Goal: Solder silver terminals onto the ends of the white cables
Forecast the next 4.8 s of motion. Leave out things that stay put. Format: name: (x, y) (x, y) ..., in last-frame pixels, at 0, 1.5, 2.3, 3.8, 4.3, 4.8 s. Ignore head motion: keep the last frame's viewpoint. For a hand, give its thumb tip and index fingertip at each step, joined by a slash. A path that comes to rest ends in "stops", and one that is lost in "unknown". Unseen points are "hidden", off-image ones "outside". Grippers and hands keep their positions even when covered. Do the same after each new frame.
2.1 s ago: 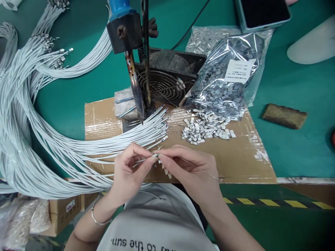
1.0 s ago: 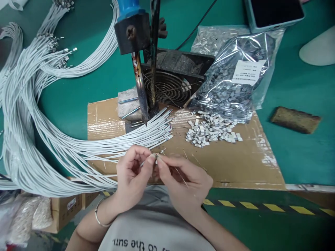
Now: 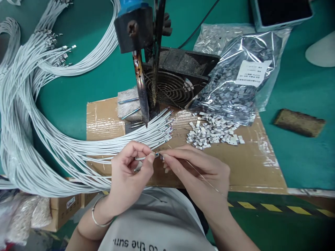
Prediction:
white cable: (140, 159) (140, 159) (142, 161) (144, 160) (146, 161) (137, 152)
small silver terminal: (161, 157) (164, 156) (159, 159) (166, 156) (165, 158) (155, 145)
thin solder wire: (199, 173) (206, 171) (201, 175) (213, 176) (211, 174) (184, 153)
left hand: (150, 154)/(151, 157) (153, 154)/(153, 159) (153, 155)/(152, 161) (157, 157)/(158, 161) (158, 157)/(160, 161) (150, 146)/(149, 151)
right hand: (165, 154)/(159, 157) (165, 153)/(163, 154) (160, 157)/(159, 160) (173, 153)/(168, 155) (169, 153)/(165, 152) (185, 147)/(177, 141)

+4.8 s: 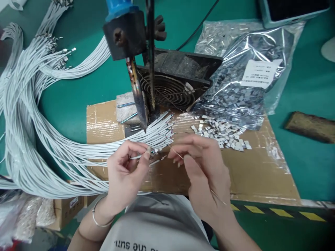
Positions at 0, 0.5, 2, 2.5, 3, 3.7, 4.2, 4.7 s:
white cable: (136, 158) (132, 148) (128, 143) stops
small silver terminal: (154, 151) (150, 138) (148, 132) stops
left hand: (149, 152)/(148, 157) (143, 141)/(143, 145) (141, 135)/(141, 139) stops
right hand: (185, 153)/(177, 147) (166, 146)/(169, 157) (161, 140)/(166, 150) (160, 140)/(164, 150) stops

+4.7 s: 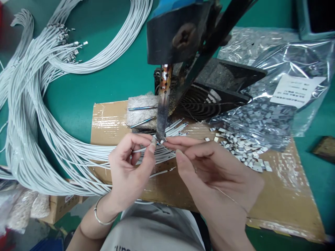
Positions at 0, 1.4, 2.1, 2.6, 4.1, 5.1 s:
right hand: (174, 153)/(180, 164) (174, 152)/(179, 164) (175, 152)/(180, 163) (174, 153)/(178, 165) (175, 151)/(177, 161) (171, 152)/(174, 160)

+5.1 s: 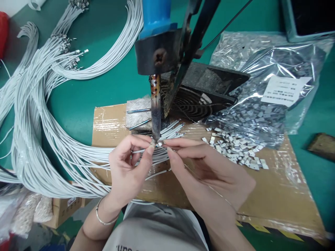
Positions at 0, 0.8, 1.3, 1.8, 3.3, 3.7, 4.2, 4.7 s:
white cable: (138, 151) (137, 152) (142, 178) (150, 187) hidden hidden hidden hidden
small silver terminal: (160, 143) (159, 144) (166, 174) (165, 182) hidden hidden hidden hidden
thin solder wire: (196, 176) (195, 176) (304, 182) (285, 196) (241, 210) (249, 204) (197, 184) (197, 182)
white cable: hidden hidden hidden hidden (131, 168) (146, 185) (142, 204) (155, 194)
small silver terminal: hidden hidden hidden hidden (196, 167) (205, 170) hidden hidden
left hand: (152, 146)/(153, 151) (152, 146)/(152, 151) (157, 173)/(156, 180) (154, 187)/(152, 191) (132, 167)/(134, 167) (138, 185)/(145, 188) (143, 203)/(139, 207) (164, 197)/(161, 199)
right hand: (168, 152)/(170, 159) (168, 152)/(170, 162) outside/(262, 156) (296, 183)/(224, 165) (199, 168)/(201, 169) (208, 171)/(209, 171) (169, 163)/(166, 164) (169, 160)/(166, 160)

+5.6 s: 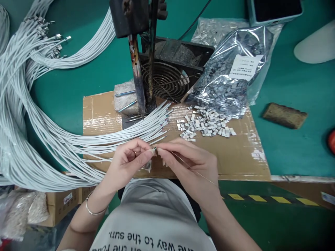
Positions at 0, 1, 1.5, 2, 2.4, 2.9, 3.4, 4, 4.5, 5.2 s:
thin solder wire: (191, 168) (194, 167) (198, 164) (195, 171) (194, 168) (195, 171) (196, 174) (211, 170) (205, 175) (190, 177)
white cable: (140, 155) (141, 159) (141, 157) (141, 158) (142, 159) (141, 159) (141, 163) (147, 174) (145, 161) (142, 158)
small silver terminal: (156, 151) (157, 155) (165, 148) (158, 154) (158, 156) (158, 156) (158, 160) (165, 176) (163, 159) (158, 151)
left hand: (156, 149)/(152, 157) (156, 154)/(155, 164) (153, 152)/(154, 158) (153, 153)/(155, 161) (154, 155)/(154, 163) (155, 155)/(153, 163) (155, 158)/(156, 169) (162, 173)/(163, 182) (156, 160)/(157, 163) (154, 152)/(152, 157)
right hand: (160, 149)/(152, 150) (158, 155)/(160, 157) (166, 149)/(163, 149) (159, 154)/(156, 153) (159, 156)/(157, 154) (159, 156)/(156, 152) (160, 159)/(157, 160) (167, 169)/(164, 178) (165, 158)/(162, 161) (161, 154)/(157, 156)

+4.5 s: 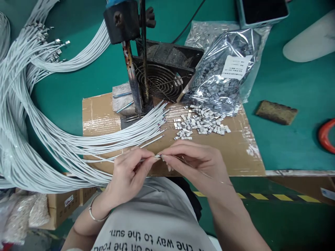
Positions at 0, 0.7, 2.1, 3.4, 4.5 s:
thin solder wire: (199, 170) (185, 173) (184, 161) (185, 163) (185, 160)
white cable: (143, 160) (140, 156) (139, 157) (135, 153) (136, 153)
small silver terminal: (160, 156) (155, 149) (154, 145) (154, 145) (158, 144)
left hand: (153, 159)/(155, 161) (151, 150)/(149, 156) (151, 145)/(149, 149) (149, 145)/(144, 148) (149, 143)/(145, 149)
right hand: (161, 156)/(158, 159) (158, 152)/(154, 154) (155, 146)/(153, 146) (159, 145)/(151, 145) (161, 142)/(156, 143)

